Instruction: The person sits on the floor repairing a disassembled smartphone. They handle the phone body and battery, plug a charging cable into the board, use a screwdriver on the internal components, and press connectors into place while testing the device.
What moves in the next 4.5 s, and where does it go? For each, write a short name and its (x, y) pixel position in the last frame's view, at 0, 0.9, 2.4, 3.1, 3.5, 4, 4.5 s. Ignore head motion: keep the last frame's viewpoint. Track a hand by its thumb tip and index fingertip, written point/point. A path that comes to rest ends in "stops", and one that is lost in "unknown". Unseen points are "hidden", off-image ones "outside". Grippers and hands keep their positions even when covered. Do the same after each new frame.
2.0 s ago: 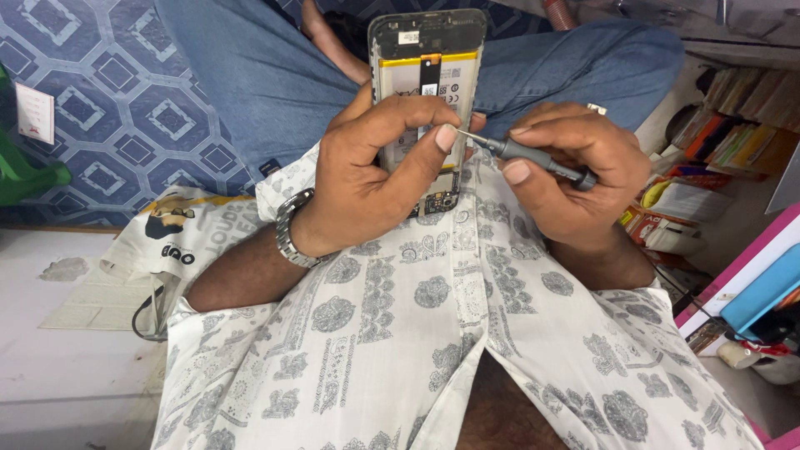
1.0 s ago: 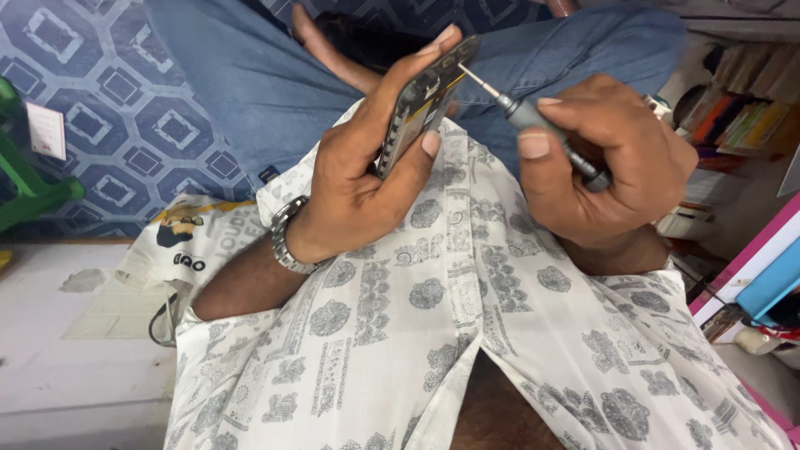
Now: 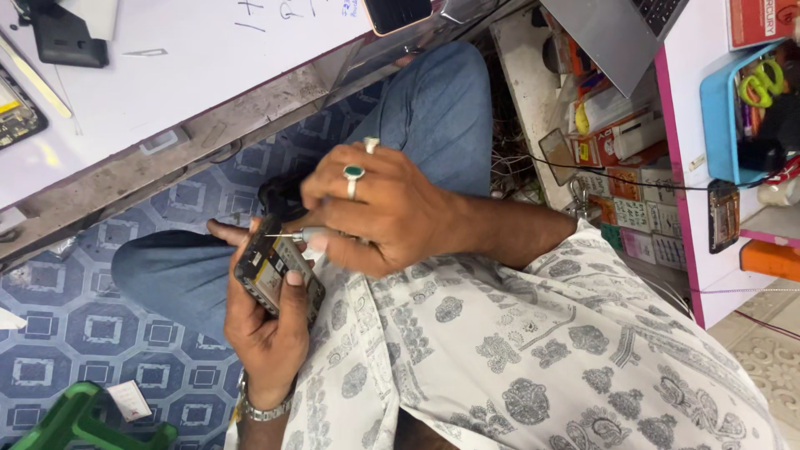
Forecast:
opened smartphone with exposed battery: (278, 271) (280, 273) (247, 280) (297, 207) (260, 224) (273, 227) (314, 234)
gray precision screwdriver: (320, 238) (337, 231) hidden outside outside outside hidden
white charging cable with orange tip: hidden hidden hidden (674, 392) (667, 374) (695, 350) (656, 268)
left hand: (292, 275)/(251, 235) (295, 273)/(254, 230) (245, 270)/(221, 233) (299, 207)/(282, 143) (261, 226)/(239, 161) (279, 221)/(264, 188) (316, 249)/(269, 184)
right hand: (315, 243)/(326, 216) (317, 248)/(313, 214) (415, 54)/(430, 54) (503, 357)/(523, 356) (487, 271)/(500, 259) (530, 142)/(538, 144) (505, 151)/(491, 140)

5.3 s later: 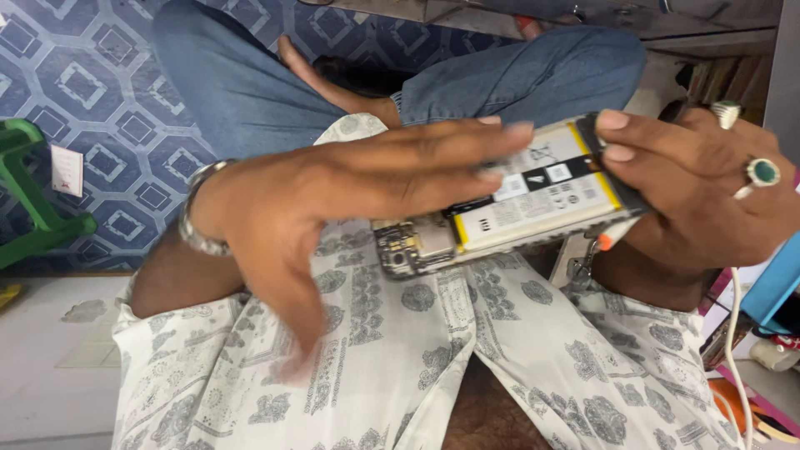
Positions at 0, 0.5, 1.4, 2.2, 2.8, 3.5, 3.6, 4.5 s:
opened smartphone with exposed battery: (512, 200) (425, 180) (398, 206) (407, 197) (411, 197) (403, 155) (401, 151) (428, 119)
white charging cable with orange tip: (734, 312) (724, 307) (778, 303) (776, 272) (773, 283) (754, 200) (752, 195) (682, 185)
left hand: (413, 305)/(503, 173) (373, 207)/(389, 168) (316, 215)/(355, 177) (361, 195)/(374, 166) (357, 196)/(376, 168) (370, 175)/(379, 145) (370, 173)/(375, 148) (372, 135)/(390, 118)
right hand: (588, 177)/(616, 143) (553, 201)/(599, 137) (573, 216)/(582, 197) (565, 214)/(584, 179) (573, 206)/(581, 190) (583, 175)/(572, 148) (582, 167)/(569, 143) (477, 197)/(476, 184)

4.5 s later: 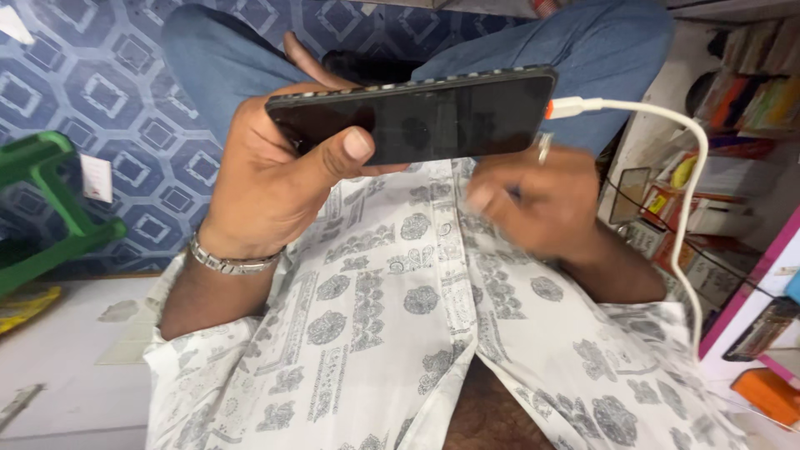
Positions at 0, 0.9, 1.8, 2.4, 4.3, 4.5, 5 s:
opened smartphone with exposed battery: (415, 120) (437, 101) (444, 93) (424, 73) (466, 110) (481, 73) outside
white charging cable with orange tip: (694, 181) (655, 162) (648, 157) (625, 159) (634, 156) (653, 143) (711, 74)
left hand: (357, 141)/(376, 121) (376, 111)/(406, 108) (313, 51)/(391, 40) (297, 34)/(377, 23) (356, 73)/(450, 89) (367, 18)/(457, 43) outside
right hand: (477, 197)/(476, 183) (537, 89)/(530, 90) (544, 86)/(538, 86) (520, 85)/(489, 45) (361, 16)/outside (423, 72)/(426, 53) (417, 94)/(425, 84)

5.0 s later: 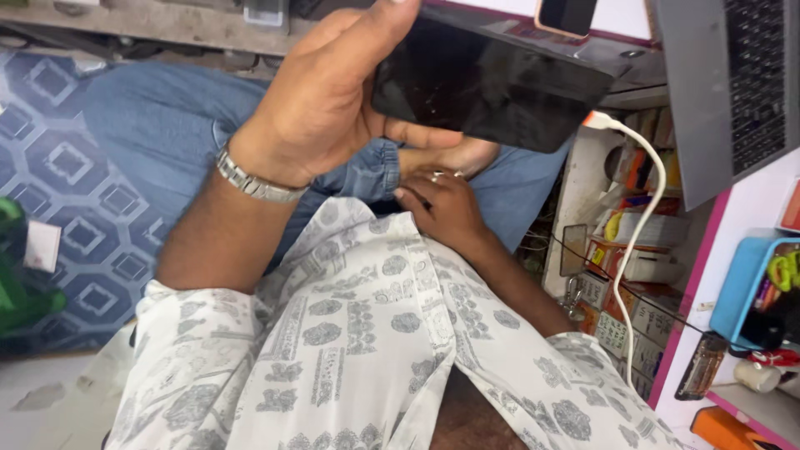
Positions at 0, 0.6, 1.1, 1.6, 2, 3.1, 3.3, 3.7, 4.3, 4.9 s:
opened smartphone with exposed battery: (491, 85) (448, 53) (458, 70) (457, 85) (457, 85) (467, 82) (468, 82) (471, 81) (469, 81) (438, 126)
white charging cable with orange tip: (650, 210) (596, 171) (593, 191) (585, 208) (587, 210) (599, 206) (604, 214) (604, 211) (600, 208) (535, 229)
left hand: (390, 1)/(453, 35) outside/(440, 15) outside/(452, 37) outside/(454, 47) outside/(455, 41) (386, 5)/(445, 25) (383, 2)/(439, 28) (385, 5)/(438, 10) (387, 6)/(438, 6) (379, 39)/(415, 97)
right hand: (399, 191)/(406, 182) (410, 125)/(417, 117) (418, 129)/(418, 117) (427, 130)/(431, 106) (428, 130)/(430, 121) (422, 128)/(428, 123) (416, 127)/(422, 114) (417, 128)/(423, 119) (415, 127)/(414, 114) (487, 133)/(443, 167)

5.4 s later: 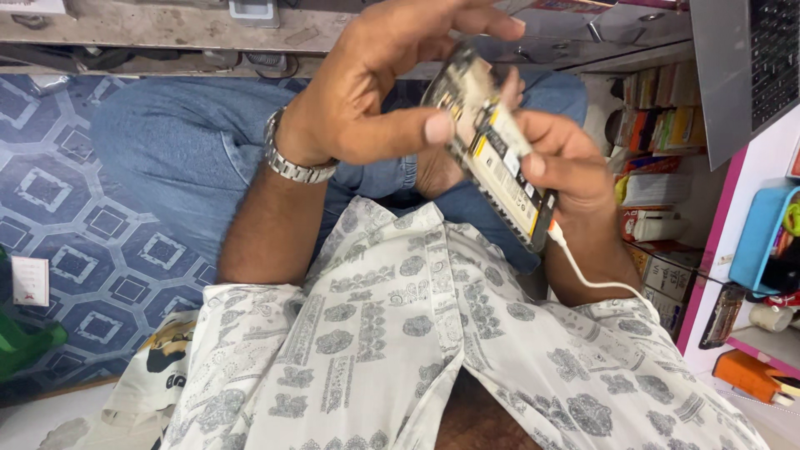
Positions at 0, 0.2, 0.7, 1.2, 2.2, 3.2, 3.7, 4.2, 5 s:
opened smartphone with exposed battery: (494, 150) (523, 130) (515, 166) (523, 191) (528, 199) (543, 203) (537, 213) (581, 391) hidden
white charging cable with orange tip: (600, 285) (600, 295) (596, 297) (603, 296) (598, 303) (597, 300) (599, 302) hidden hidden
left hand: (444, 126)/(481, 8) (478, 96)/(506, 17) (514, 129)/(512, 101) (518, 177)/(524, 102) (528, 190)/(529, 119) (535, 193)/(549, 143) (536, 187)/(538, 133) (460, 375)/(502, 348) (410, 421)/(448, 404)
right hand: (533, 161)/(498, 146) (560, 169)/(541, 150) (583, 184)/(564, 158) (540, 195)/(567, 178) (546, 198)/(568, 191) (549, 198)/(622, 161) (600, 183)/(637, 147) (604, 337)/(646, 313) (561, 337)/(605, 326)

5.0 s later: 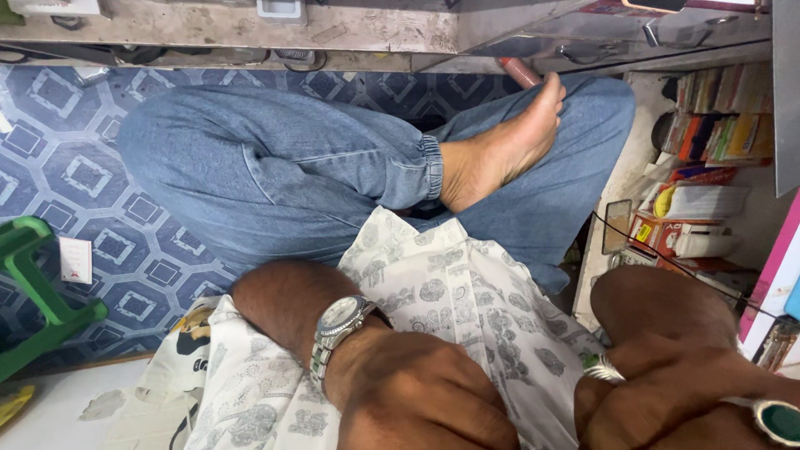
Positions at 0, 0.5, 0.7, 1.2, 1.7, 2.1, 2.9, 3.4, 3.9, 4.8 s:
opened smartphone with exposed battery: hidden hidden hidden (555, 276) (561, 270) (564, 274) (562, 261) (559, 266) (564, 265) (569, 256)
white charging cable with orange tip: hidden hidden hidden (667, 378) (672, 373) (660, 372) (660, 375) (653, 383) (647, 369) (644, 360)
left hand: outside outside outside (549, 272)/(563, 189) (558, 265)/(581, 179) (568, 274)/(591, 189) (567, 253)/(587, 163) (559, 256)/(593, 172) (574, 265)/(600, 190) (582, 257)/(595, 174)
right hand: (606, 401)/(658, 398) (606, 399)/(661, 397) (621, 407)/(678, 404) (622, 242)/(662, 215) (601, 243)/(634, 165) (583, 260)/(615, 174) (593, 243)/(613, 155) (633, 254)/(605, 166) (607, 242)/(632, 163) (592, 236)/(617, 147)

